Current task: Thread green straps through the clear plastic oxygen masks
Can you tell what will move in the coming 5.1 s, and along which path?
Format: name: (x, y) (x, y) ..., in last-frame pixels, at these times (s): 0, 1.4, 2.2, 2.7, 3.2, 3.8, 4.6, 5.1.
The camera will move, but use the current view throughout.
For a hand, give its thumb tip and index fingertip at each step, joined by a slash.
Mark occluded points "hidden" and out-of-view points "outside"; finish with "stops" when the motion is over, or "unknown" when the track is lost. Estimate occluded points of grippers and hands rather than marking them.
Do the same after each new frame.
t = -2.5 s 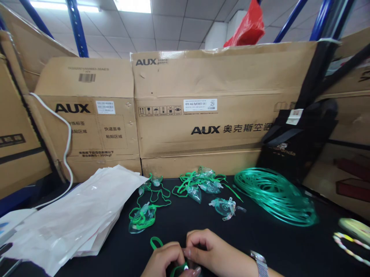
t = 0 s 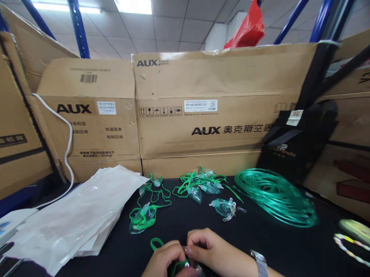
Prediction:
clear oxygen mask with green strap: (188, 268) (189, 268) (192, 270) (193, 273) (196, 264) stops
left hand: (194, 269)/(177, 271) (193, 268)/(177, 271) (190, 258)/(175, 266) (193, 268)/(175, 271) (192, 255)/(186, 266) (192, 257)/(188, 265) (191, 252)/(182, 265) (195, 261)/(184, 261)
right hand: (182, 252)/(191, 261) (183, 252)/(191, 260) (185, 248)/(188, 255) (183, 259)/(189, 261) (186, 244)/(192, 249) (188, 230)/(192, 248) (185, 244)/(190, 246) (187, 242)/(191, 244)

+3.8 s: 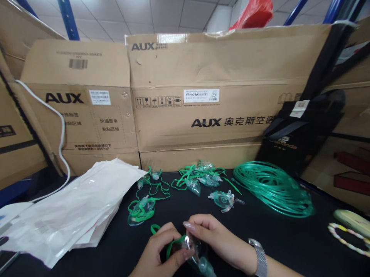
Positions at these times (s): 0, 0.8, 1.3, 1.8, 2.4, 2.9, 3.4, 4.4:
clear oxygen mask with green strap: (194, 252) (194, 256) (195, 254) (198, 250) (197, 258) (193, 258) (186, 236) (187, 243)
left hand: (191, 248)/(187, 256) (190, 243)/(181, 255) (194, 252)/(183, 251) (191, 243)/(186, 250) (189, 241)/(195, 259) (189, 238)/(191, 252) (175, 217)/(182, 226) (178, 219)/(186, 235)
right hand: (187, 223)/(191, 240) (184, 236)/(189, 237) (186, 234)/(190, 236) (189, 224)/(193, 231) (186, 231)/(188, 232) (188, 227)/(192, 230) (194, 213)/(197, 218) (188, 217)/(192, 225)

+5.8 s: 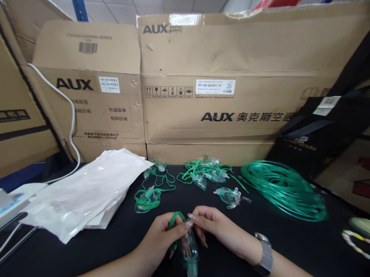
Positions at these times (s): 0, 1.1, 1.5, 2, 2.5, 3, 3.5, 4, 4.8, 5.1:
clear oxygen mask with green strap: (188, 246) (194, 245) (197, 247) (197, 243) stops
left hand: (192, 220)/(183, 235) (194, 231)/(190, 237) (196, 235)/(188, 239) (195, 230)/(188, 237) (197, 232)/(188, 235) (191, 224)/(188, 232) (192, 226)/(189, 233) (194, 231)/(185, 235) (195, 230)/(188, 233) (196, 229)/(190, 234)
right hand: (191, 215)/(194, 226) (197, 224)/(193, 235) (194, 218)/(192, 232) (195, 218)/(198, 229) (195, 221)/(199, 228) (194, 223)/(198, 229) (193, 222)/(198, 229) (194, 220)/(197, 228) (195, 222)/(197, 228) (195, 218)/(196, 229)

